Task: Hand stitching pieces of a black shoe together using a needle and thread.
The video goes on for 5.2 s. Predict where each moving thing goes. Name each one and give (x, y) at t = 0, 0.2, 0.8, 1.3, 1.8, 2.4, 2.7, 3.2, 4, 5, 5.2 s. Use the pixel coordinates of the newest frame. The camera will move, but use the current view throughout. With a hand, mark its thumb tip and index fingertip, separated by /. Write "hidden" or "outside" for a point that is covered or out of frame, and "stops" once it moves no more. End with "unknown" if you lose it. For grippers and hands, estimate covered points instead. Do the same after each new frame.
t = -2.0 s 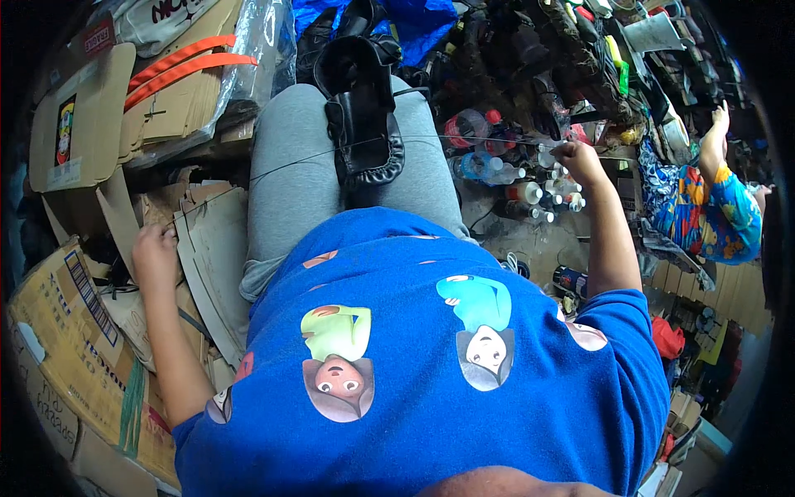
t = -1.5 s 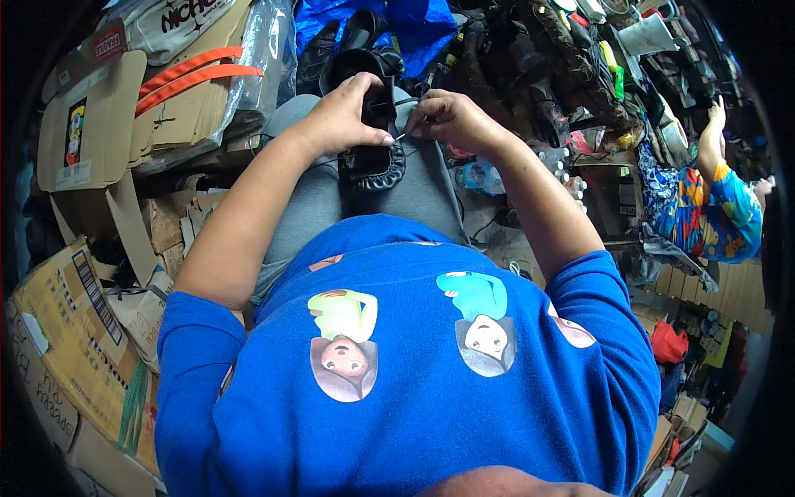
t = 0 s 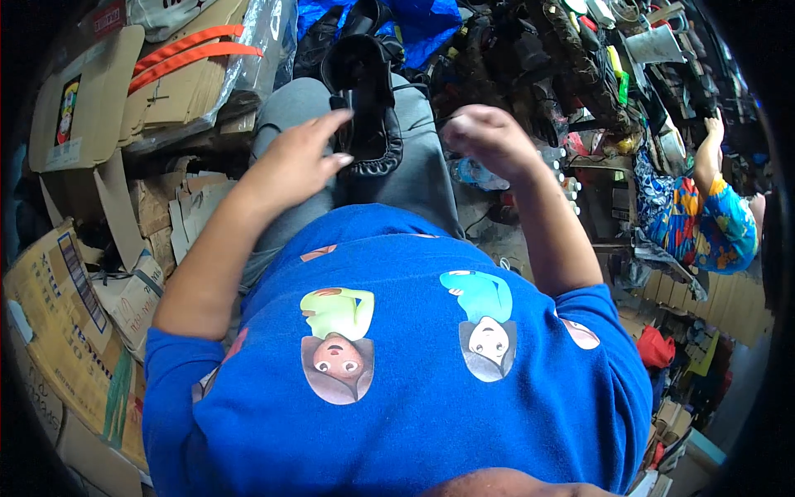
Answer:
black leather shoe: (365, 107) (365, 107) (365, 107) (365, 107) (368, 126) (368, 123) (367, 124) (370, 124) (366, 106) stops
black thread: (420, 127) (361, 137) (358, 127) (357, 131) (416, 137) (413, 136) (411, 137) (397, 135) (374, 133) stops
left hand: (339, 152)/(345, 120) (270, 173)/(266, 175) (254, 81)/(253, 123) (296, 87)/(296, 68) (386, 114)/(378, 81) (379, 117)/(383, 107) (381, 113)/(388, 105) (384, 116)/(394, 107) (321, 113)/(343, 101) (346, 134)/(362, 127) (349, 134)/(363, 129)
right hand: (464, 123)/(451, 127) (537, 114)/(515, 107) (475, 149)/(486, 155) (498, 108)/(487, 100) (433, 142)/(440, 146) (425, 133)/(413, 124) (424, 133)/(413, 123) (416, 127)/(409, 122) (417, 137)/(405, 124) (419, 129)/(401, 125) (419, 129)/(400, 125)

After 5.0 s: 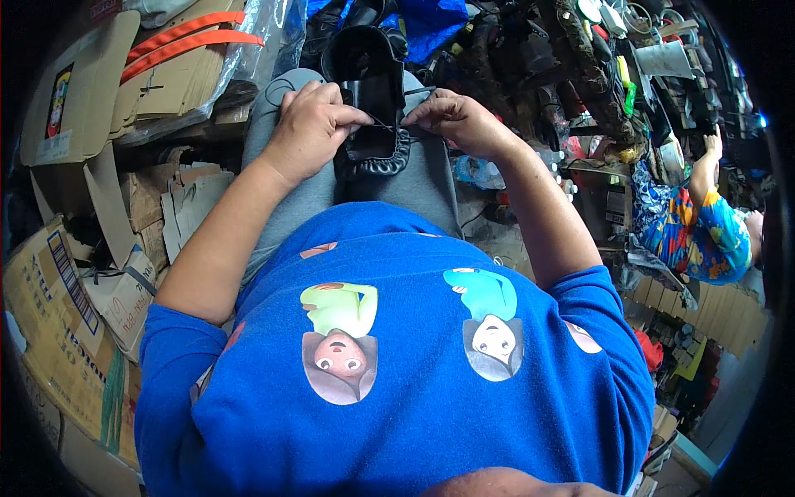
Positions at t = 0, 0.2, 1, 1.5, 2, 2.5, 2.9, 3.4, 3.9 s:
black thread: (383, 128) (382, 128) (294, 98) (302, 78) (418, 124) (397, 122) (354, 127) (359, 136) (363, 127)
silver sewing needle: (399, 127) (398, 127) (397, 122) (403, 126) (472, 124) (451, 129) (432, 134) (408, 142) (509, 139)
silver sewing needle: (383, 124) (383, 126) (380, 123) hidden hidden hidden hidden (328, 166) hidden
left hand: (347, 130)/(365, 124) (351, 130)/(365, 125) (377, 135)/(371, 120) (364, 129)/(360, 124) (366, 127)/(372, 124) (361, 128)/(366, 124) (261, 150)/(264, 145) (313, 170)/(313, 162) (196, 157)/(190, 125)
right hand: (423, 128)/(405, 123) (423, 127)/(404, 123) (406, 130)/(397, 120) (407, 126)/(413, 123) (449, 125)/(453, 129) (422, 124)/(420, 117) (472, 112)/(469, 110) (427, 143)/(430, 137) (524, 149)/(519, 138)

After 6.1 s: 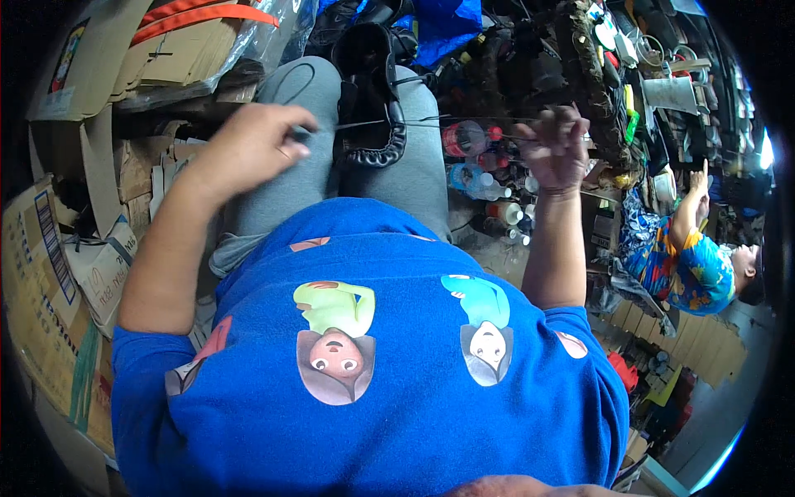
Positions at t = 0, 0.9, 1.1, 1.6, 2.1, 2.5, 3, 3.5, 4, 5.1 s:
black leather shoe: (369, 97) (369, 97) (369, 97) (374, 110) (374, 118) (374, 117) (374, 118) (378, 102) stops
black thread: (363, 124) (366, 112) (415, 133) (415, 150) (415, 145) (429, 161) (428, 154) (316, 87) (302, 115) (263, 113)
left hand: (297, 140)/(306, 116) (224, 82)/(232, 59) (373, 52)/(351, 45) (393, 106)/(395, 85) (382, 120)/(391, 103) (396, 116)/(402, 106) (385, 117)/(397, 104) (234, 58)/(244, 37) (223, 125)/(242, 110) (355, 131)/(371, 124)
right hand: (580, 127)/(563, 117) (523, 132)/(506, 129) (457, 102)/(447, 101) (430, 158)/(442, 164) (427, 144)/(414, 129) (427, 143)/(416, 129) (425, 133)/(415, 126) (423, 138)/(412, 126) (418, 152)/(402, 131) (425, 135)/(406, 125)

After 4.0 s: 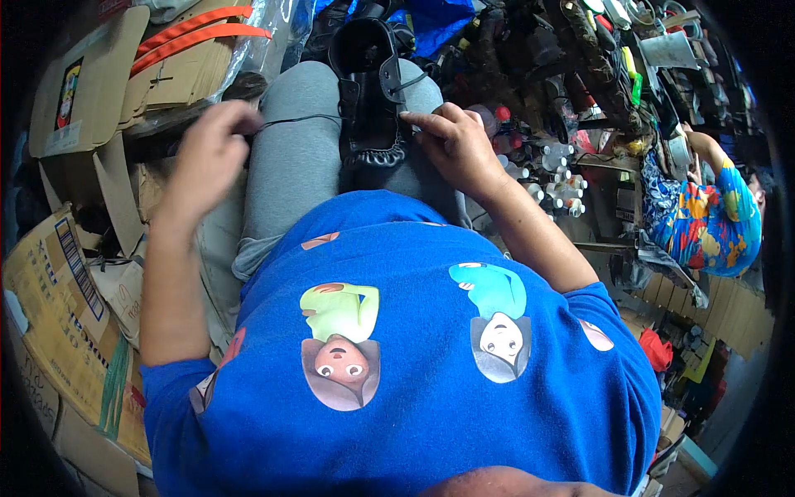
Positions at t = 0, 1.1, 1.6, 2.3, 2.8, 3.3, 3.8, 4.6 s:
black thread: (304, 118) (267, 121) (268, 121) (272, 117) (270, 117) (429, 142) (421, 119) (404, 112)
silver sewing needle: (400, 116) (401, 116) (399, 116) (404, 115) (406, 116) (398, 120) (439, 125) hidden
left hand: (230, 137)/(246, 121) (358, 126)/(372, 118) (353, 122)/(366, 115) (366, 121)/(375, 114) (372, 124)/(368, 110) (373, 119)/(370, 111) (367, 117)/(368, 113) (338, 129)/(347, 121)
right hand: (423, 139)/(405, 120) (429, 122)/(408, 114) (424, 117)/(407, 113) (426, 125)/(406, 114) (414, 125)/(402, 108) (407, 123)/(412, 119) (439, 131)/(442, 130) (430, 113)/(428, 111)

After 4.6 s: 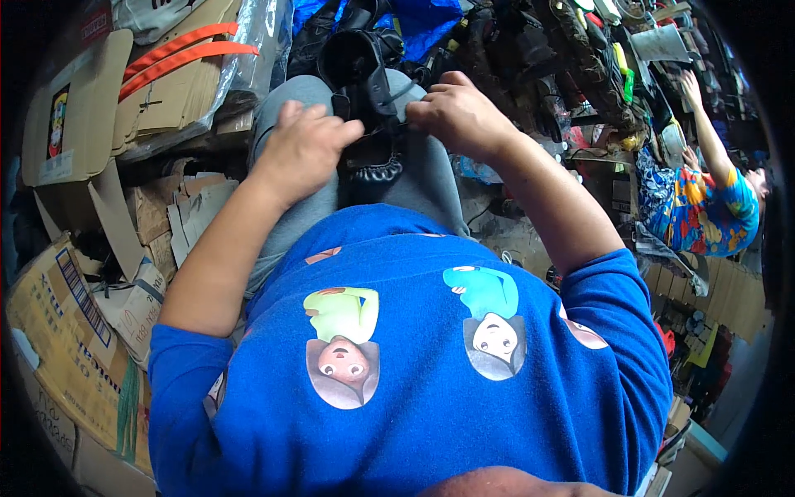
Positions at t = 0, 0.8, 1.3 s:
black thread: (400, 124) (320, 131) (271, 118)
silver sewing needle: hidden (496, 134) (402, 117)
left hand: (336, 143)/(344, 135) (202, 177)/(198, 170) (372, 119)/(367, 70)
right hand: (426, 123)/(424, 121) (501, 143)/(499, 136) (427, 119)/(420, 110)

